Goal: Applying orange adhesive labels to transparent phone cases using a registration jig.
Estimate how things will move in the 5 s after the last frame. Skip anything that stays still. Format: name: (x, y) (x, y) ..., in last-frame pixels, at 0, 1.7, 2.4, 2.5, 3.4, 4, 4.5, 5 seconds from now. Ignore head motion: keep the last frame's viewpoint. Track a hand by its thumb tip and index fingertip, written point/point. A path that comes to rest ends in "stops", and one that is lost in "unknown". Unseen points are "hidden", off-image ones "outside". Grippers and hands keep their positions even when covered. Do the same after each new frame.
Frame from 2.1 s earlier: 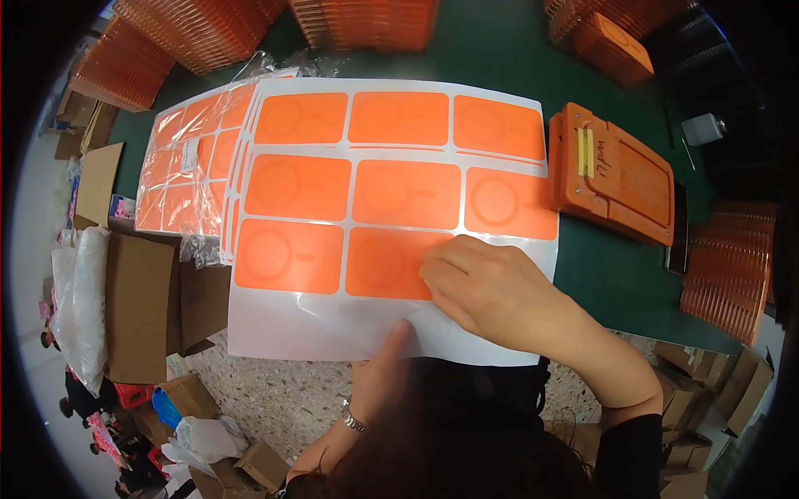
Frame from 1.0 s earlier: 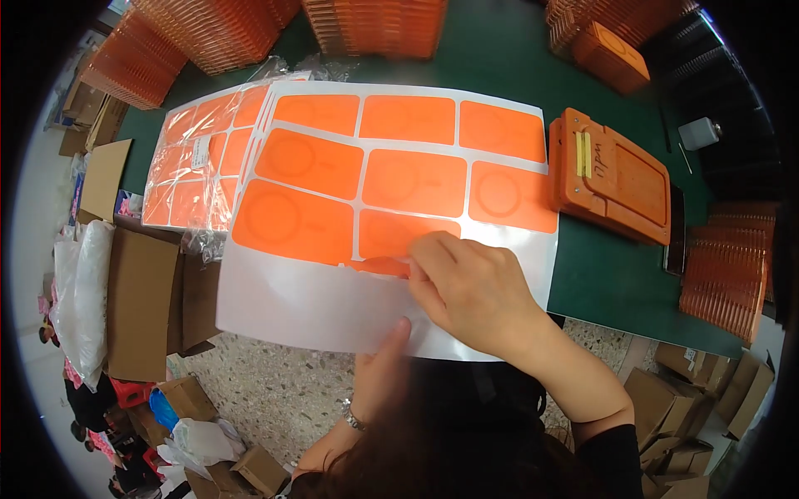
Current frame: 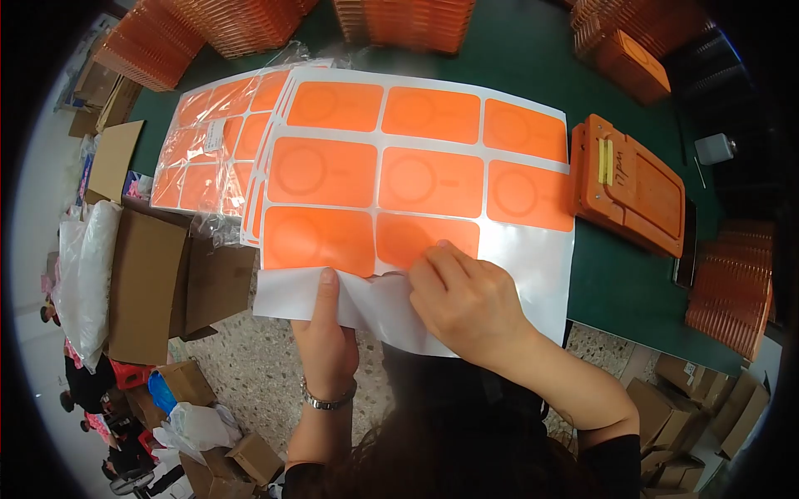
white label backing sheet: (412, 247) (447, 199) stops
orange adhesive label: (424, 246) (548, 155) (543, 157) (550, 158) (576, 190) (588, 190) (566, 195) (504, 159)
orange adhesive label: (318, 240) (338, 208) stops
torn white backing paper scrap: hidden (550, 214) (554, 215) (551, 215) (555, 219) (549, 227) (525, 231) (485, 237)
left hand: (323, 275)/(329, 264) (516, 256)/(542, 232) (518, 252)/(542, 233) (516, 254)/(540, 233) (500, 228)/(499, 188) (514, 234)/(508, 203) (504, 223)/(491, 209) (452, 245)/(459, 245)
right hand: (432, 280)/(435, 273) (601, 198)/(609, 197) (601, 208)/(612, 199) (604, 209)/(613, 202) (590, 243)/(596, 215) (605, 234)/(597, 193) (589, 247)/(596, 210) (549, 187)/(532, 186)

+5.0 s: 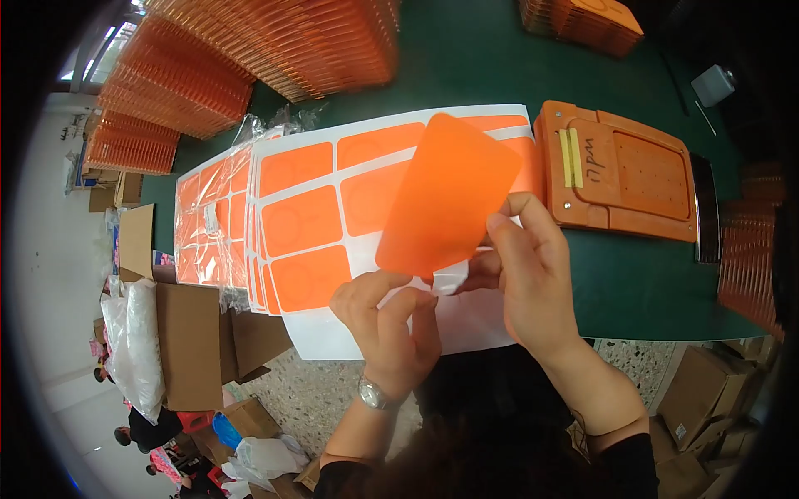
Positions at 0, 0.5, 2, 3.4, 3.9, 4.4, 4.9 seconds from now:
orange adhesive label: (446, 196) (673, 270) (660, 188) (638, 180) stops
transparent orange phone case: (597, 11) (597, 11) (597, 11) (597, 11) (578, 2) outside (703, 89)
left hand: (417, 292)/(416, 296) (311, 360)/(315, 359) (573, 173)/(571, 174) (268, 315)/(271, 311) (250, 205)/(267, 210) (469, 80)/(466, 89) (597, 216)/(604, 177)
right hand: (500, 214)/(484, 216) (725, 193)/(709, 120) (670, 162)/(682, 156) (681, 116)/(672, 105) (607, 40)/(614, 5) (614, 34)/outside (707, 169)/(727, 118)

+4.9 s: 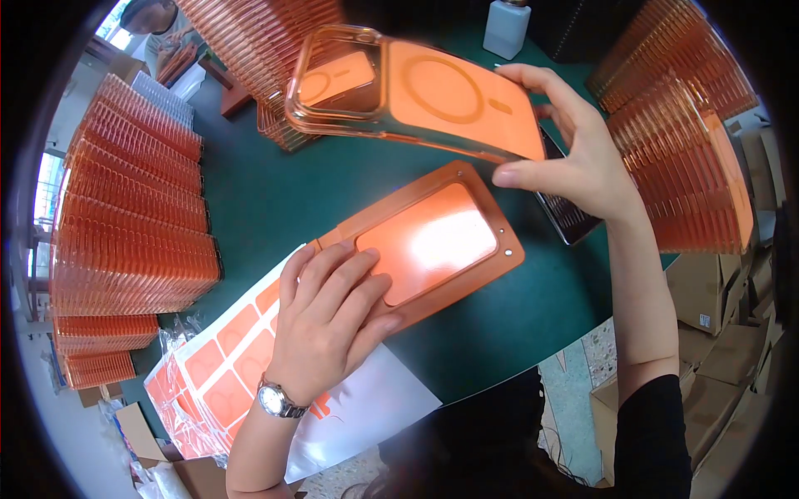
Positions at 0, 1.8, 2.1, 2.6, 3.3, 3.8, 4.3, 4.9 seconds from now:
transparent orange phone case: (418, 97) (454, 140) (452, 142) (441, 153) (444, 167) (378, 189) (355, 162) (421, 92)
left hand: (390, 318)/(376, 282) (435, 262)/(409, 216) (433, 263)/(407, 215) (404, 251)/(400, 216) (411, 244)/(404, 222) (378, 235)/(387, 211) (368, 292)/(366, 290) (377, 270)/(371, 268)
right hand: (491, 177)/(500, 76) (509, 226)/(526, 113) (511, 231)/(524, 116) (513, 243)/(513, 124) (521, 260)/(513, 137) (451, 256)/(457, 163) (415, 197)/(440, 157) (501, 141)/(472, 122)

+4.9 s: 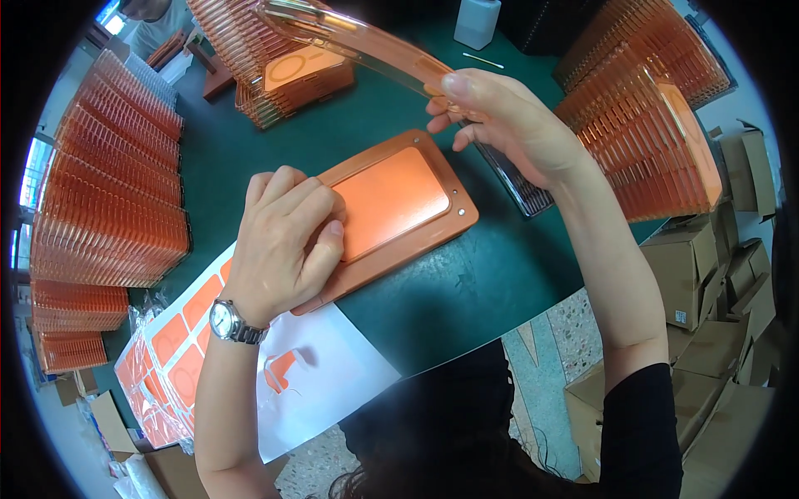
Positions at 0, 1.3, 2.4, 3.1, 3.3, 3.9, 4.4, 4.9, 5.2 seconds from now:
orange adhesive label: (385, 203) (385, 203) (380, 208) (374, 209) (378, 206) (604, 147) (652, 177) hidden (695, 124)
transparent orange phone case: (368, 52) (359, 213) (365, 215) (360, 215) (361, 213) (616, 103) (676, 127) hidden (690, 108)
left hand: (329, 227)/(324, 226) (315, 289)/(269, 204) (293, 269)/(265, 216) (309, 296)/(264, 219) (325, 295)/(276, 203) (219, 351)/(154, 278) (294, 375)/(247, 331) (301, 371)/(265, 333) (304, 373)/(272, 336)
right hand: (441, 93)/(427, 94) (423, 250)/(395, 137) (409, 146)/(419, 155) (433, 235)/(403, 147) (433, 229)/(403, 129) (717, 201)/(512, 95) (745, 271)/(568, 96) unknown

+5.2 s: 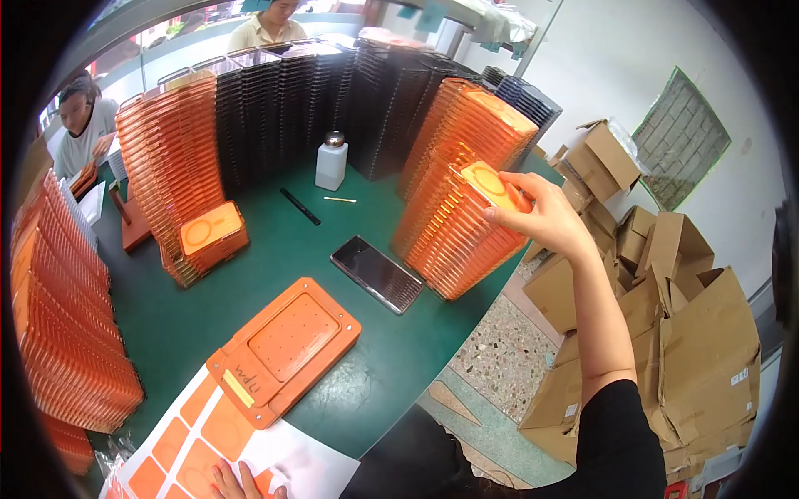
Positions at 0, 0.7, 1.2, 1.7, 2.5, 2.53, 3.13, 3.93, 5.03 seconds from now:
white label backing sheet: (250, 464) (250, 464) (250, 464) (250, 464) (250, 464) outside outside outside outside
orange adhesive label: (497, 187) (475, 193) (485, 188) (487, 193) hidden hidden hidden hidden hidden
orange adhesive label: (200, 468) (200, 468) (200, 468) (200, 468) (200, 468) (200, 468) outside outside (195, 493)
transparent orange phone case: (487, 181) (461, 191) (473, 184) (474, 189) hidden hidden hidden hidden hidden
left hand: (276, 486)/(238, 461) outside/(255, 477) (284, 494)/(254, 470) outside outside outside outside outside outside
right hand: (489, 213)/(507, 178) (475, 208)/(487, 172) (480, 206)/(497, 180) (485, 211)/(493, 177) (464, 248)/(443, 213) (401, 341)/(376, 304) outside outside (194, 476)/(198, 479)

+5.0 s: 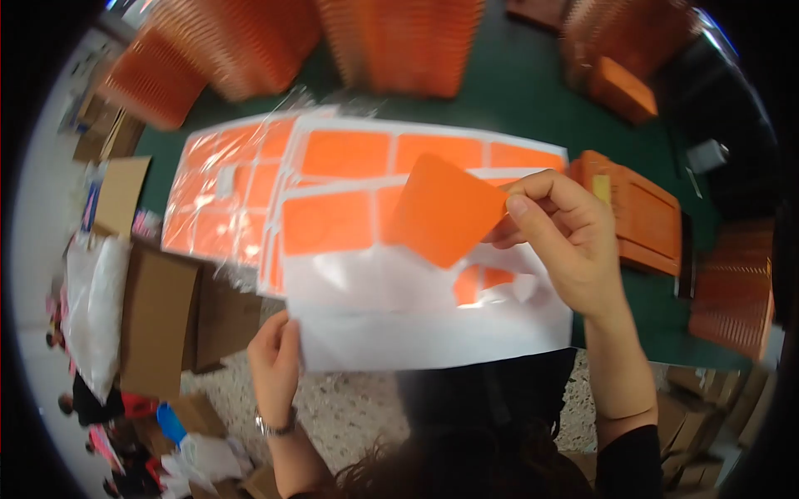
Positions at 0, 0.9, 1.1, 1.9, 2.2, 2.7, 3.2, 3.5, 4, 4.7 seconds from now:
white label backing sheet: (424, 277) (494, 262) stops
orange adhesive label: (447, 210) (654, 210) (685, 209) (656, 222) (660, 218) (666, 224) (666, 224) (665, 225) (659, 224) (722, 230)
transparent orange phone case: (618, 81) (618, 81) (618, 81) (618, 81) (627, 82) (636, 87) (651, 217) (650, 218) (644, 219) (704, 213)
left hand: (293, 320)/(295, 309) (596, 199)/(591, 202) (635, 212)/(629, 165) (582, 85)/(583, 72) (577, 76)/(576, 67) (584, 82)/(575, 76) (583, 232)/(599, 207) (589, 228)/(613, 156) (578, 225)/(578, 158) (633, 212)/(638, 105)
right hand: (519, 199)/(507, 207) (673, 206)/(669, 198) (694, 187)/(690, 182) (658, 208)/(657, 204) (665, 213)/(666, 208) (699, 215)/(692, 207) (683, 212)/(669, 205) (668, 202)/(655, 218) (649, 266)/(666, 201) (685, 253)/(708, 185)

